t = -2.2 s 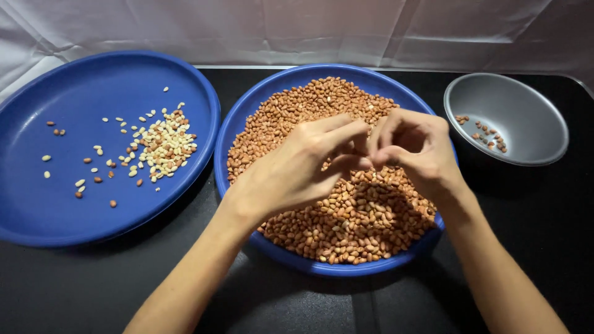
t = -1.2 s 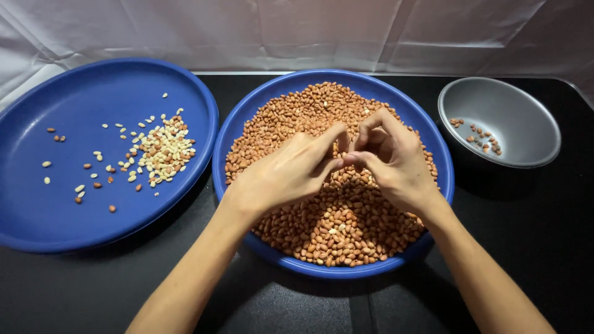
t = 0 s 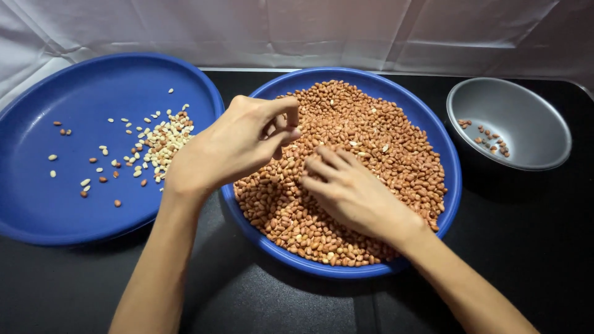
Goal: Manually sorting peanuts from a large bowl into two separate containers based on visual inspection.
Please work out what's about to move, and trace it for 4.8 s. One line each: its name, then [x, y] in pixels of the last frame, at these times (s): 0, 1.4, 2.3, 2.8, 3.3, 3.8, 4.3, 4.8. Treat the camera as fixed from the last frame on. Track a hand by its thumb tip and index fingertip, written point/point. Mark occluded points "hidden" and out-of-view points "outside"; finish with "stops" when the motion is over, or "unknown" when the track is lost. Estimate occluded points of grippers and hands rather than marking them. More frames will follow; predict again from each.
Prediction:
small bunch of peanuts: [291, 130] hidden [184, 98] hidden hidden hidden hidden hidden
left hand: [293, 135]/[282, 137] [325, 174]/[331, 163] [186, 109]/[182, 105] [312, 165]/[327, 149] [322, 175]/[321, 166] [287, 146]/[288, 142] [275, 175]/[265, 168] [306, 164]/[304, 156]
right hand: [317, 196]/[302, 184] [361, 158]/[348, 166] [351, 157]/[349, 157] [351, 160]/[352, 162] [359, 160]/[351, 166] [346, 165]/[351, 168] [352, 203]/[340, 182] [350, 207]/[326, 194]

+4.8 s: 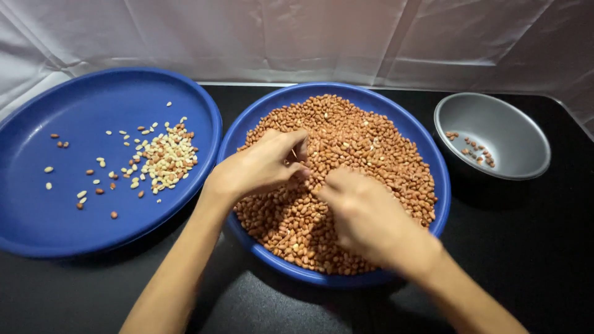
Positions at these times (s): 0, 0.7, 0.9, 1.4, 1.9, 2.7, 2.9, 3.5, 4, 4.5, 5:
small bunch of peanuts: hidden [292, 160] [288, 158] hidden hidden [328, 176] [316, 169] [279, 150] hidden hidden hidden
left hand: [303, 172]/[302, 164] [291, 158]/[284, 151] [292, 162]/[282, 153] [288, 171]/[283, 165] [299, 178]/[292, 173] [330, 188]/[339, 171] [330, 193]/[335, 176] [278, 163]/[287, 152] [208, 143]/[205, 114] [282, 174]/[284, 153] [296, 167]/[306, 156]
right hand: [346, 213]/[323, 201] [312, 207]/[288, 204] [332, 187]/[317, 192] [372, 146]/[366, 141] [343, 168]/[344, 158] [342, 170]/[344, 159] [345, 172]/[345, 159] [347, 173]/[347, 161] [346, 174]/[351, 165] [345, 177]/[354, 170] [342, 177]/[353, 171]

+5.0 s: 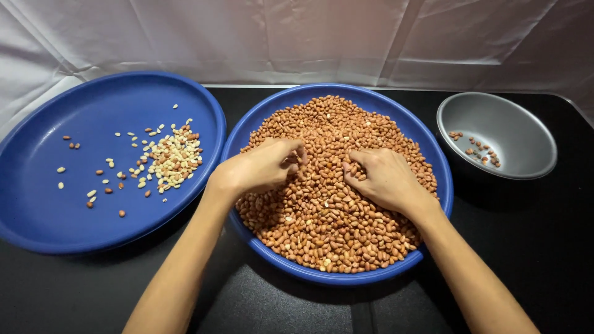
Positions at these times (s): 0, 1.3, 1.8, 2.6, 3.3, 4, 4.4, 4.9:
left hand: [296, 170]/[307, 159] [296, 173]/[298, 156] [345, 206]/[359, 183] [337, 205]/[348, 187] [305, 179]/[324, 169] [317, 178]/[321, 170] [321, 187]/[330, 164] [318, 188]/[329, 174]
right hand: [342, 179]/[353, 173] [340, 166]/[358, 179] [353, 156]/[360, 165] [358, 155]/[359, 162] [352, 147]/[354, 163] [348, 172]/[342, 165] [363, 173]/[345, 167] [355, 176]/[349, 174]

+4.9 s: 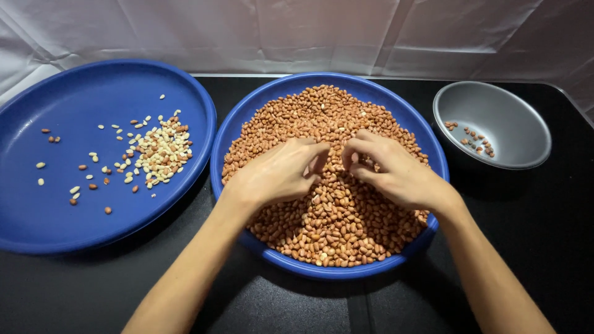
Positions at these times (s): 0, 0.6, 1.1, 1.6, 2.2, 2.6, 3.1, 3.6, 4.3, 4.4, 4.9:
left hand: [313, 180]/[324, 166] [324, 201]/[325, 193] [326, 205]/[319, 200] [319, 181]/[320, 178] [326, 179]/[326, 172] [334, 157]/[341, 152] [342, 155]/[347, 155] [359, 186]/[360, 178] [355, 201]/[371, 178] [357, 207]/[374, 178] [358, 197]/[372, 176]
right hand: [351, 167]/[345, 166] [402, 128]/[328, 139] [371, 142]/[356, 133] [362, 157]/[350, 147] [347, 172]/[344, 168] [334, 175]/[336, 161] [348, 158]/[345, 161] [394, 186]/[380, 191] [394, 192]/[384, 201] [403, 197]/[394, 206] [413, 200]/[413, 200]

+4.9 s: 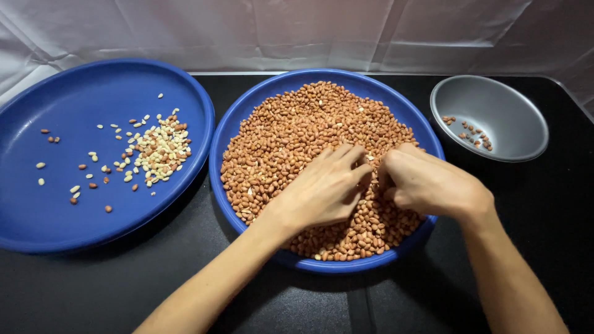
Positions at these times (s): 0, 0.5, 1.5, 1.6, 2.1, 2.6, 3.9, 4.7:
reddish-brown peanut: hidden [371, 171] [351, 144] [352, 146] [426, 119] hidden hidden hidden
left hand: [355, 193]/[368, 172] [348, 178]/[366, 158] [351, 145]/[354, 135] [353, 145]/[353, 135] [347, 163]/[348, 160] [348, 189]/[356, 171] [329, 178]/[340, 167] [325, 180]/[330, 173]
right hand: [410, 194]/[409, 195] [379, 176]/[375, 176] [354, 147]/[346, 138] [354, 147]/[346, 140] [427, 122]/[424, 120] [422, 132]/[416, 114] [364, 183]/[358, 183] [355, 188]/[340, 187]

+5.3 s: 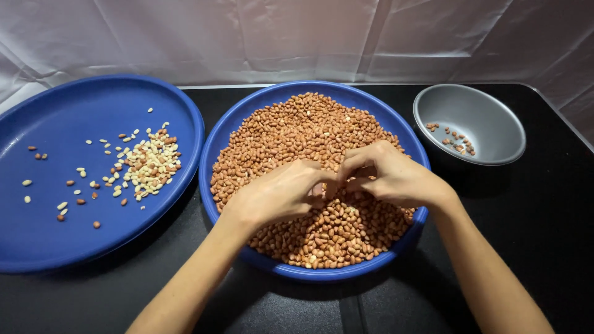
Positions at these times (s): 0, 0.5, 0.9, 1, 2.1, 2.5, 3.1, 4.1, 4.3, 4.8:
small bunch of peanuts: hidden hidden [322, 185] [318, 191] [313, 203] [309, 194] [274, 176] hidden hidden hidden
left hand: [317, 200]/[332, 191] [317, 190]/[325, 186] [323, 189]/[333, 185] [320, 183]/[326, 195] [330, 218]/[313, 210] [331, 216]/[313, 211] [278, 188]/[288, 182] [264, 209]/[266, 171] [279, 204]/[272, 168] [283, 191]/[296, 164]
right hand: [346, 186]/[339, 193] [342, 182]/[336, 180] [333, 181]/[328, 182] [335, 184]/[327, 186] [324, 205]/[309, 201] [311, 198]/[309, 191] [343, 165]/[335, 157] [349, 166]/[349, 165] [348, 171]/[353, 173] [346, 177]/[338, 179]

